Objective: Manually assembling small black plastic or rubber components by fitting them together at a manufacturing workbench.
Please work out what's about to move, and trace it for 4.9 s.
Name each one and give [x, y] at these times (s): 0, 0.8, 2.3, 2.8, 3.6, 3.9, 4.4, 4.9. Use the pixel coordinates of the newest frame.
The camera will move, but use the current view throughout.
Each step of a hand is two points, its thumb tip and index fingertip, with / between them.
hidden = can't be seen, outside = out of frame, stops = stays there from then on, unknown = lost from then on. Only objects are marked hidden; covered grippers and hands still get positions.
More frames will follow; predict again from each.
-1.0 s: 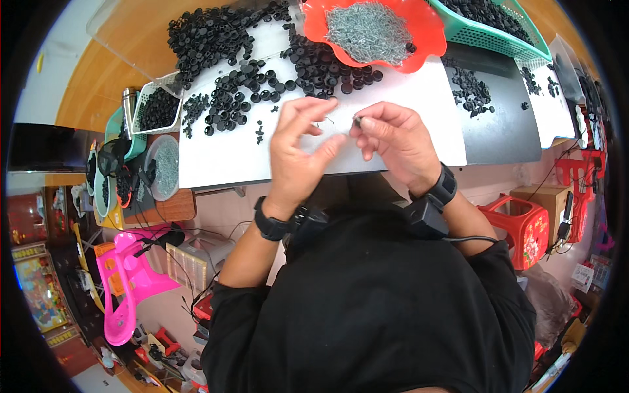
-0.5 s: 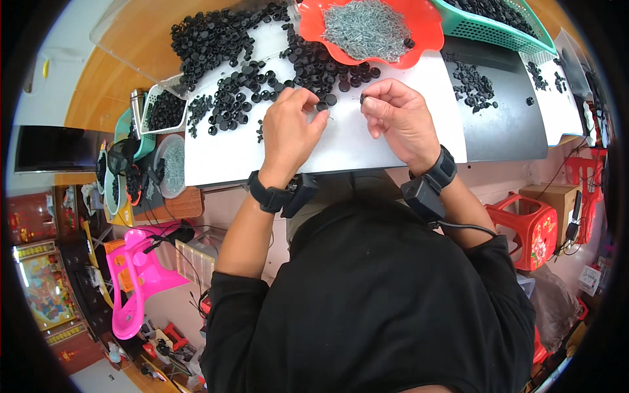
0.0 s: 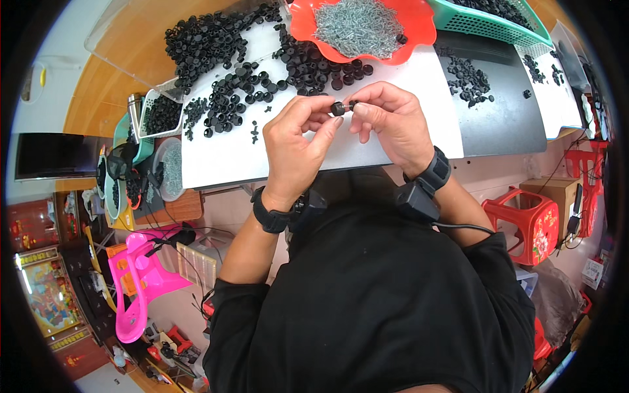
round black plastic cap: [337, 109] [339, 120] [337, 124] [338, 124] [343, 123] stops
small black plastic part with metal pin: [353, 105] [370, 115] [345, 125] [344, 124] [348, 124] stops
left hand: [337, 120]/[331, 104] [334, 127]/[335, 108] [332, 133]/[335, 112] [335, 133]/[336, 112] [338, 132]/[338, 112] [335, 134]/[337, 113] [340, 132]/[341, 112] [343, 130]/[346, 115]
right hand: [358, 108]/[355, 101] [379, 118]/[374, 109] [356, 122]/[353, 119] [353, 125]/[351, 120] [356, 126]/[352, 114] [356, 124]/[353, 115] [358, 124]/[353, 118] [359, 121]/[357, 120]

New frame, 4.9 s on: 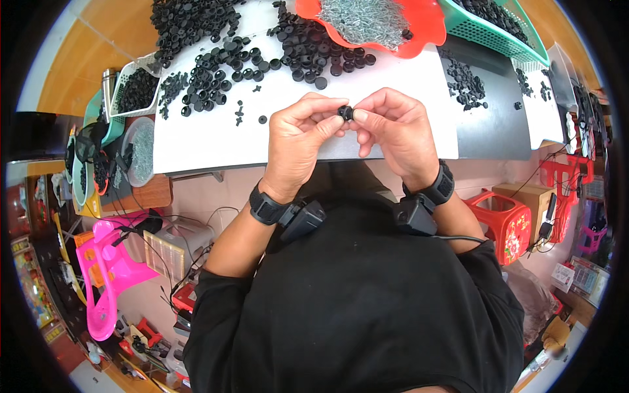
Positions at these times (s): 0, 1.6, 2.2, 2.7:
left hand: [340, 119]/[345, 103] [330, 113]/[336, 106] [281, 122]/[283, 118] [280, 125]/[279, 122]
right hand: [359, 112]/[357, 110] [454, 27]/[449, 13] [375, 37]/outside [383, 46]/[359, 22]

